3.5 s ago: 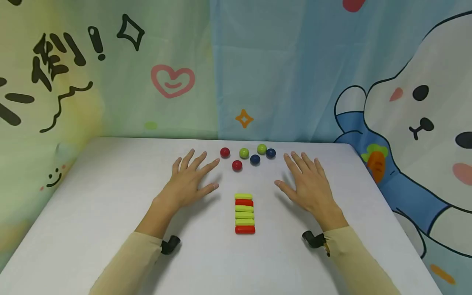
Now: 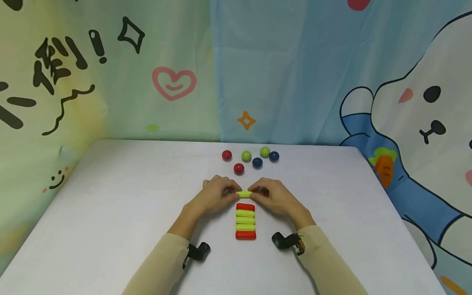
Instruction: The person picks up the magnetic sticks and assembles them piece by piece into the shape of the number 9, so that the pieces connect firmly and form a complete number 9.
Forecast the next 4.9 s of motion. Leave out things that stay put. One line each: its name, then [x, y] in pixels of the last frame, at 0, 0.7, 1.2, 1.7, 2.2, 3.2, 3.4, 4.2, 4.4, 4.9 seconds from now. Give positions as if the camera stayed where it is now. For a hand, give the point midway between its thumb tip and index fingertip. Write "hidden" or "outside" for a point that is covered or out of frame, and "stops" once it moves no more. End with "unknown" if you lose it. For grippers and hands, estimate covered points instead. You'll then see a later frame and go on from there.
yellow magnetic stick: [244, 194] [245, 187] stops
right hand: [255, 193] [255, 186] [256, 183] [256, 184] [257, 183] [263, 161] [262, 161] [262, 165] stops

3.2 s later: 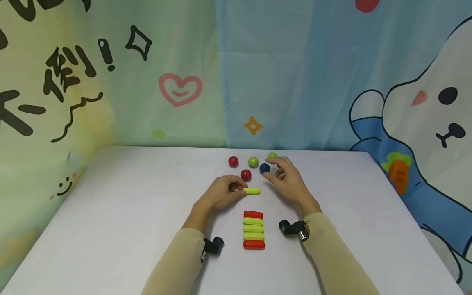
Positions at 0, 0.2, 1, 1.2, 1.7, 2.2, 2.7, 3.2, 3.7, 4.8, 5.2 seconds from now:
blue magnetic ball: [265, 169] [265, 169] [265, 169] [265, 170] [265, 174] [271, 177] [272, 185] [270, 190] [268, 192] [270, 188] [270, 188]
right hand: [270, 167] [269, 167] [269, 170] [270, 172] [269, 173] [276, 176] [275, 183] [274, 189] [271, 191] [273, 188] [274, 187]

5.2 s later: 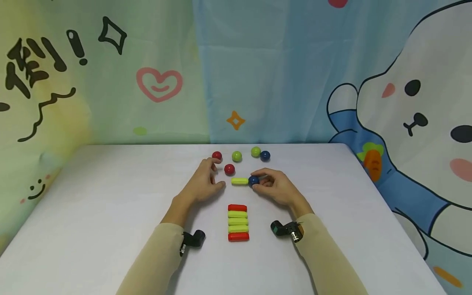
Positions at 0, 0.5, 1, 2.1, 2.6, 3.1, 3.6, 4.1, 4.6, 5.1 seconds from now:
red magnetic ball: [229, 170] [229, 170] [229, 170] [225, 179] stops
left hand: [229, 171] [232, 169] [235, 171] [234, 179] [235, 179] [236, 179] [235, 176] [231, 179] [238, 195] [241, 200]

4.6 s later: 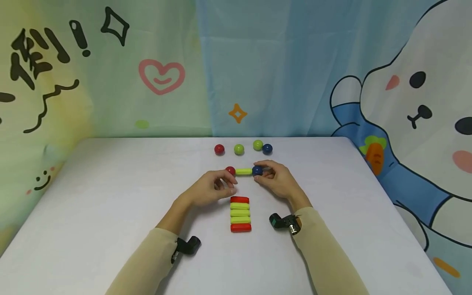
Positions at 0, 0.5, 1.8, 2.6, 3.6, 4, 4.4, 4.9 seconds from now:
red magnetic stick: [240, 200] [240, 200] [236, 198] [231, 191] [227, 187] stops
left hand: [241, 188] [243, 193] [242, 193] [237, 192] [231, 186] [234, 184] stops

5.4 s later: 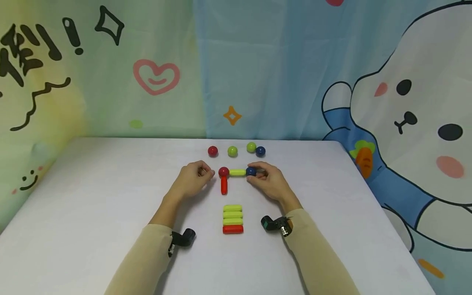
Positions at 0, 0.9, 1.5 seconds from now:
left hand: [217, 173] [214, 158] [222, 151]

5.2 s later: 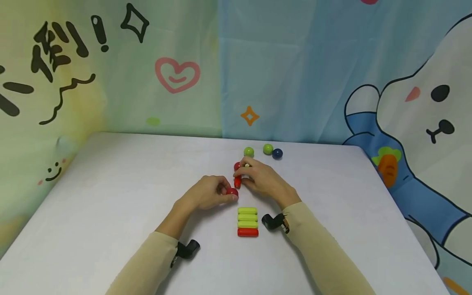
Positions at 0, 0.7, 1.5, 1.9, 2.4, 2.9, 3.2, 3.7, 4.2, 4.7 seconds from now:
red magnetic ball: [232, 193] [234, 191] [235, 192] [239, 191] stops
left hand: [238, 195] [240, 192] [241, 192] [244, 191] stops
right hand: [244, 179] [244, 177] [270, 168] [270, 169] [268, 166] [272, 164] [272, 165] [266, 178] [259, 193] [257, 204]

